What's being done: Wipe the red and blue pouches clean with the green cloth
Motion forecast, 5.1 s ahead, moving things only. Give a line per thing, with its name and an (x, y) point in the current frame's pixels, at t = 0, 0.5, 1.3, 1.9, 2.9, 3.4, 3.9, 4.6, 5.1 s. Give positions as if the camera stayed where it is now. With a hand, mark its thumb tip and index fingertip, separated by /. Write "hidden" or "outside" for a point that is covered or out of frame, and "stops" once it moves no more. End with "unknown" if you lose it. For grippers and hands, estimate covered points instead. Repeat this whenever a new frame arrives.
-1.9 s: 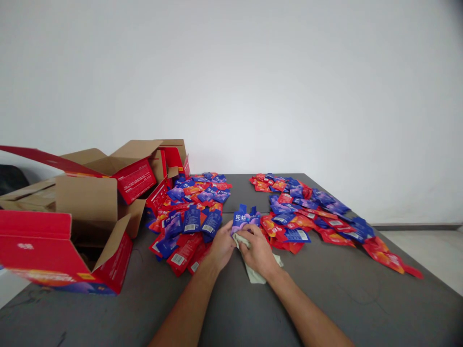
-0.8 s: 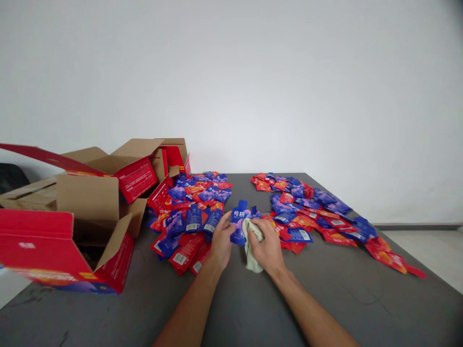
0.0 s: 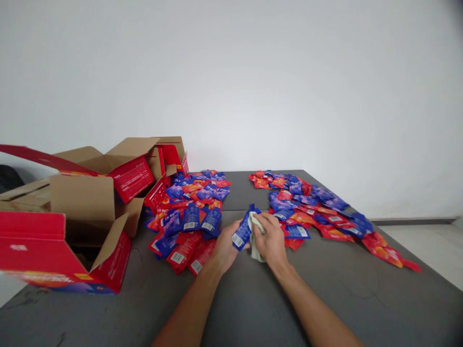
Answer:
pale green cloth: (255, 240) (250, 259) (261, 268) (261, 269) (252, 256) (254, 252) (252, 249) (252, 247) (250, 265)
blue pouch: (244, 230) (236, 225) (227, 218) stops
blue pouch: (252, 213) (252, 213) (242, 220) (245, 223) (243, 221) (243, 230) (238, 225) (247, 235) (244, 225)
right hand: (256, 226)/(251, 217) (245, 237)/(238, 228) (249, 244)/(243, 243) (251, 246)/(240, 242) (246, 234)/(240, 228) (251, 230)/(243, 222) (251, 230)/(246, 224) (252, 228)/(246, 220) (242, 239)/(234, 233)

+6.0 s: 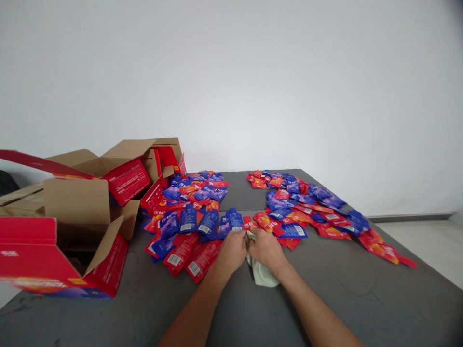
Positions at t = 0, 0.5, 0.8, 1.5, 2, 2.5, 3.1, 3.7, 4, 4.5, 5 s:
pale green cloth: (262, 269) (249, 266) (246, 255) (250, 247) (265, 248) (249, 244) (246, 263) (250, 263) (258, 262) (269, 268) (265, 267)
red pouch: (248, 225) (235, 219) (231, 217) (241, 224) (237, 217) (231, 222) (232, 220) (237, 224) (230, 221) (222, 223) (218, 227)
red pouch: (265, 222) (265, 222) (265, 222) (265, 222) (265, 222) (265, 222) (265, 222) (265, 222) (265, 222) (249, 224) (244, 228)
left hand: (246, 242)/(252, 241) (238, 231)/(236, 220) (233, 223)/(234, 217) (242, 247)/(245, 218) (238, 244)/(240, 216) (232, 224)/(230, 213) (229, 216)/(236, 218) (234, 223)/(238, 217) (233, 228)/(235, 214) (238, 239)/(244, 230) (236, 241)/(246, 222)
right hand: (254, 240)/(251, 239) (241, 239)/(234, 231) (244, 231)/(241, 223) (247, 227)/(242, 219) (238, 237)/(227, 231) (251, 224)/(247, 219) (233, 241)/(224, 237) (236, 239)/(229, 237) (248, 232)/(244, 223) (256, 239)/(253, 224) (253, 236)/(244, 225)

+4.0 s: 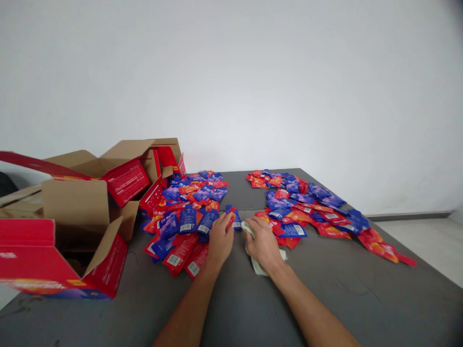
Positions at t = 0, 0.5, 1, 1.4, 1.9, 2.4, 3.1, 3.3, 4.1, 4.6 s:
pale green cloth: (258, 262) (269, 267) (265, 266) (247, 261) (256, 239) (248, 257) (243, 251) (244, 258) (246, 261) (264, 268)
red pouch: (229, 221) (220, 223) (217, 227) (217, 227) (217, 227) (217, 227) (217, 227) (217, 227) (217, 227) hidden
red pouch: (264, 218) (248, 224) (243, 228) (240, 215) (244, 232) (239, 216) (238, 219) (238, 219) (237, 220) (225, 219)
left hand: (233, 228)/(234, 214) (238, 239)/(244, 230) (236, 241)/(245, 222) (239, 237)/(238, 213) (246, 242)/(248, 220) (240, 234)/(236, 213) (235, 221)/(238, 221) unknown
right hand: (248, 232)/(243, 222) (256, 238)/(252, 224) (253, 236)/(244, 224) (241, 235)/(233, 229) (257, 221)/(252, 211) (239, 239)/(227, 231) (241, 234)/(234, 226) (239, 236)/(231, 228) (241, 238)/(231, 228) (259, 236)/(259, 224)

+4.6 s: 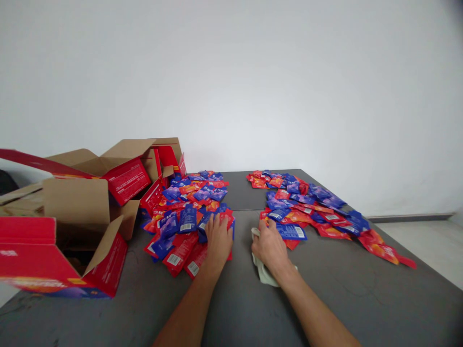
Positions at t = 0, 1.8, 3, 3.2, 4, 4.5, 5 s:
pale green cloth: (264, 269) (261, 266) (255, 245) (251, 253) (248, 254) (244, 267) (252, 256)
red pouch: (265, 218) (238, 222) (242, 241) (240, 239) (233, 228) (235, 222) (238, 234)
left hand: (229, 229)/(229, 219) (234, 233)/(231, 222) (246, 250)/(254, 233) (246, 246)/(251, 222) (234, 226)/(228, 216) (231, 216)/(236, 217) (237, 227)/(240, 217)
right hand: (259, 236)/(259, 225) (251, 231)/(248, 228) (257, 223)/(251, 218) (250, 229)/(243, 222) (248, 229)/(244, 225) (232, 243)/(226, 236) (248, 232)/(241, 225)

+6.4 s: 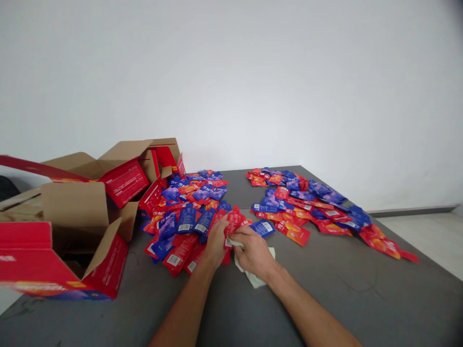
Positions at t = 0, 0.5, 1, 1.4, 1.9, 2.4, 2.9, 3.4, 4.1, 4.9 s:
pale green cloth: (252, 272) (269, 268) (270, 271) (266, 271) (255, 258) (255, 253) (252, 266) (254, 247) (255, 271) (258, 246)
red pouch: (227, 227) (223, 222) (210, 228) stops
blue pouch: (262, 228) (248, 234) (245, 230) (239, 228) (233, 229) (237, 234) (236, 226) (236, 231) (231, 223) (242, 225)
right hand: (239, 245)/(228, 242) (260, 234)/(256, 224) (254, 240)/(248, 230) (251, 242)/(242, 227) (248, 231)/(242, 221) (251, 228)/(244, 220) (239, 242)/(226, 236) (252, 225)/(244, 217) (237, 249)/(226, 232) (257, 219)/(251, 216)

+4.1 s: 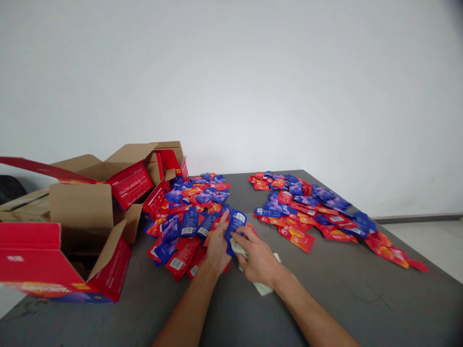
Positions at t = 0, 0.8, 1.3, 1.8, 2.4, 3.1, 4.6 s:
pale green cloth: (259, 278) (262, 252) (256, 262) (262, 248) (260, 268) (265, 274) (256, 268)
blue pouch: (235, 227) (246, 230) (241, 220) (250, 238) (233, 220) (238, 227) (224, 218)
red pouch: (245, 226) (245, 226) (245, 226) (245, 226) (245, 226) (247, 241) (242, 217)
left hand: (230, 223)/(229, 212) (244, 240)/(240, 230) (243, 235)/(238, 217) (246, 253)/(252, 223) (231, 233)/(228, 212) (233, 235)/(241, 229) (243, 244)/(240, 215)
right hand: (241, 254)/(229, 237) (261, 224)/(255, 220) (248, 235)/(242, 231) (262, 225)/(255, 218) (250, 237)/(242, 231) (249, 244)/(250, 239) (246, 240)/(237, 231)

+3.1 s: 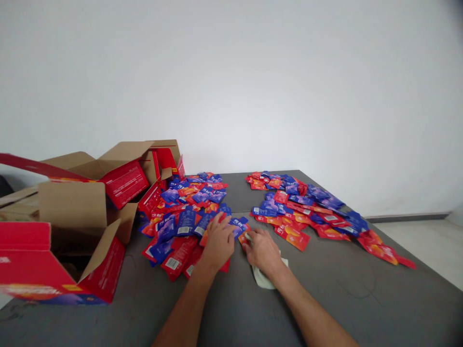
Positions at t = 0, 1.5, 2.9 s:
pale green cloth: (261, 273) (252, 267) (249, 252)
blue pouch: (235, 227) (221, 217) (221, 217)
red pouch: (244, 240) (239, 217) (239, 224)
left hand: (230, 234)/(238, 228) (240, 243)/(237, 214) (236, 235)/(234, 216)
right hand: (246, 243)/(247, 238) (243, 239)/(234, 231) (249, 231)/(246, 227)

